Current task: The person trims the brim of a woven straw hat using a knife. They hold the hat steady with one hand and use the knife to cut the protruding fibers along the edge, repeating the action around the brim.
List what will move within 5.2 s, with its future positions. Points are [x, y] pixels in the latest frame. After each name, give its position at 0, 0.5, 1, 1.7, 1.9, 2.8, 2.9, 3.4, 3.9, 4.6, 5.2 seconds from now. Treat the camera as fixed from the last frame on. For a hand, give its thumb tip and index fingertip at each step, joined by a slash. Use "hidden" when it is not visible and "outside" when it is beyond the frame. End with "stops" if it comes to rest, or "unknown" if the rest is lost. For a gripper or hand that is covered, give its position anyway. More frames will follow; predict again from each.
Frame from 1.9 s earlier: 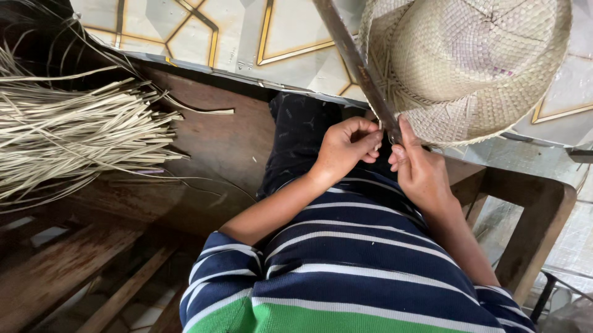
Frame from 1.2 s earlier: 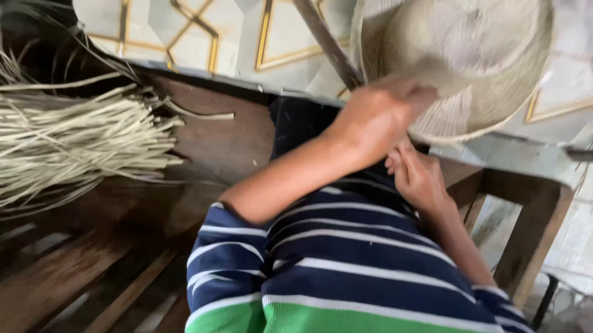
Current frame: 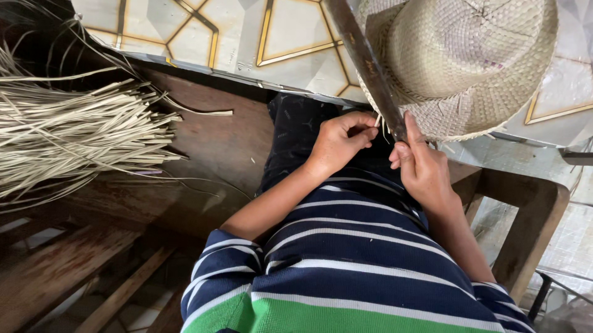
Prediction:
long dark knife: [369, 68] [364, 69] [349, 70] [379, 71] [381, 68] [351, 70] [348, 71] [337, 68] [367, 75] [374, 71] [363, 68]
woven straw hat: [457, 46] [456, 45] [459, 48] [458, 49] [454, 45] [444, 42] [443, 43] [443, 43] [444, 48] [461, 45] [455, 44]
left hand: [379, 132]/[381, 123] [375, 127]/[380, 123] [371, 102]/[377, 104] [375, 121]/[373, 115] [372, 122]/[371, 118] [371, 127]/[371, 120] [370, 125]/[370, 119] [362, 117]/[365, 115] [379, 128]/[376, 127] [375, 115]/[375, 111] [373, 123]/[375, 119]
right hand: [400, 145]/[406, 114] [399, 144]/[402, 114] [391, 147]/[394, 117] [409, 145]/[414, 114] [410, 140]/[415, 110] [394, 139]/[394, 109] [392, 139]/[393, 108] [382, 141]/[382, 112] [402, 148]/[404, 120] [406, 145]/[412, 113] [395, 137]/[401, 104]

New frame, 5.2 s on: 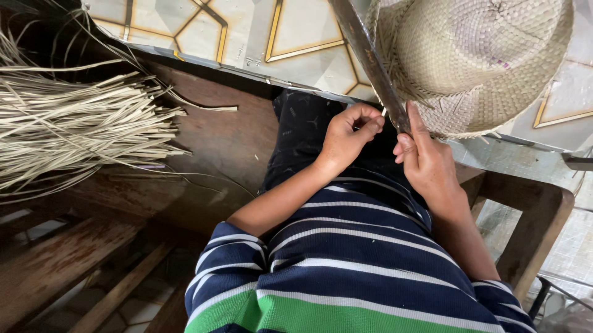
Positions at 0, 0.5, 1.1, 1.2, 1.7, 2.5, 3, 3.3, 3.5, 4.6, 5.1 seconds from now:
long dark knife: [372, 67] [359, 69] [431, 67] [439, 68] [402, 72] [359, 70] [375, 69] [377, 70] [380, 70] [358, 69] [337, 57]
woven straw hat: [467, 44] [463, 47] [464, 46] [464, 46] [460, 49] [463, 47] [465, 48] [465, 48] [465, 48] [470, 50] [479, 55]
left hand: [381, 122]/[382, 119] [367, 107]/[371, 105] [373, 104]/[376, 102] [371, 122]/[373, 111] [370, 119]/[369, 113] [375, 123]/[374, 115] [362, 114]/[358, 106] [351, 101]/[357, 99] [352, 109]/[350, 102] [378, 129]/[378, 127] [423, 91]/[412, 90]
right hand: [402, 137]/[410, 104] [395, 142]/[402, 109] [442, 146]/[450, 115] [446, 145]/[446, 125] [429, 152]/[440, 118] [403, 151]/[408, 119] [408, 146]/[415, 112] [409, 145]/[414, 112] [410, 146]/[416, 113] [400, 147]/[404, 116] [398, 156]/[403, 121]

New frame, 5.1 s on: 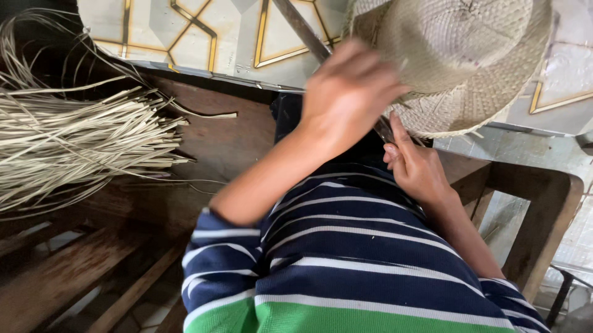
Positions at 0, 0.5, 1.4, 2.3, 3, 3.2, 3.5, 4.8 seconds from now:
long dark knife: [324, 57] [387, 69] [344, 69] [319, 54] [395, 68] [378, 71] [366, 72] [329, 74]
woven straw hat: [450, 44] [447, 41] [444, 40] [427, 44] [438, 44] [439, 42] [436, 42] [432, 41]
left hand: [404, 84]/[392, 84] [368, 120]/[368, 110] [369, 125]/[369, 121] [393, 100]/[396, 94] [370, 117]/[370, 111] [373, 125]/[373, 118] [365, 121]/[365, 117] [364, 127]/[365, 126]
right hand: [392, 150]/[394, 116] [416, 147]/[429, 114] [395, 142]/[395, 111] [408, 164]/[402, 128] [418, 139]/[410, 131] [411, 143]/[412, 115] [405, 138]/[406, 107] [383, 144]/[381, 113]

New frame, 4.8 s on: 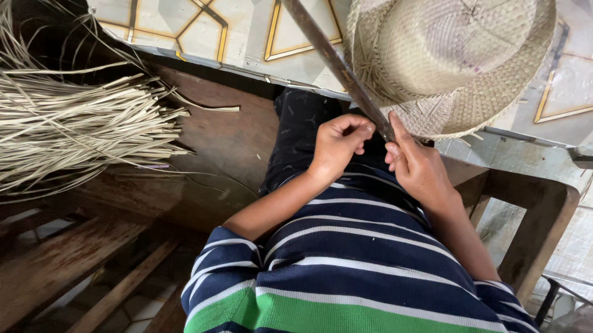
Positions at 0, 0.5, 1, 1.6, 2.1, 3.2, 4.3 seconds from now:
long dark knife: [341, 72] [330, 66] [376, 77] [343, 70] [338, 69] [334, 70] [412, 67]
woven straw hat: [449, 44] [440, 45] [439, 44] [437, 36] [437, 37] [436, 38] [461, 39]
left hand: [371, 128]/[372, 127] [378, 89]/[384, 92] [378, 129]/[377, 125] [362, 116]/[364, 115] [362, 122]/[367, 123] [358, 118]/[363, 120] [373, 107]/[367, 91]
right hand: [390, 146]/[391, 114] [401, 158]/[401, 121] [422, 162]/[426, 131] [399, 152]/[398, 122] [393, 148]/[392, 116] [389, 149]/[388, 120] [421, 138]/[425, 130]

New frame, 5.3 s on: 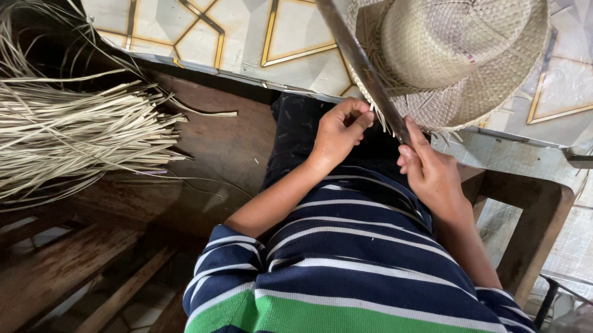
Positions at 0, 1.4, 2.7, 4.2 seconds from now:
long dark knife: [363, 70] [307, 68] [569, 127] [378, 77]
left hand: [371, 116]/[370, 114] [388, 89]/[380, 95] [335, 147]/[334, 150] [369, 115]/[369, 114]
right hand: [404, 149]/[408, 119] [382, 164]/[380, 136] [475, 168]/[459, 164] [415, 158]/[419, 174]

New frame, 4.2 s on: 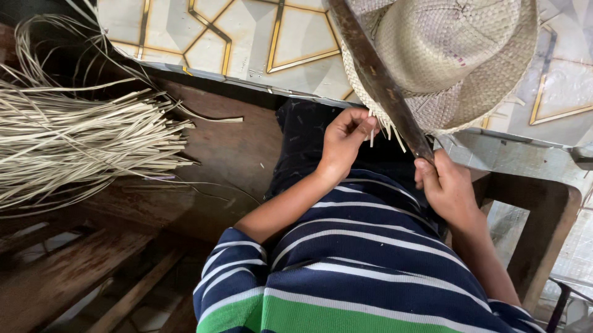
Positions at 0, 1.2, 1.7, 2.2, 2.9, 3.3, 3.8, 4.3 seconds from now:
long dark knife: [380, 81] [346, 79] [344, 77] [349, 76] [343, 88] [370, 81] [386, 85] [376, 87]
left hand: [372, 118]/[371, 117] [370, 124]/[369, 116] [364, 127]/[364, 119] [363, 118]/[364, 111] [94, 64]/[91, 49] [154, 157]/[142, 145] [335, 136]/[341, 127] [371, 115]/[372, 118]
right hand: [418, 159]/[422, 175] [396, 153]/[409, 162] [393, 149]/[405, 157] [393, 155]/[404, 164] [398, 170]/[410, 180] [410, 162]/[414, 177] [409, 168]/[419, 178] [414, 163]/[417, 177]

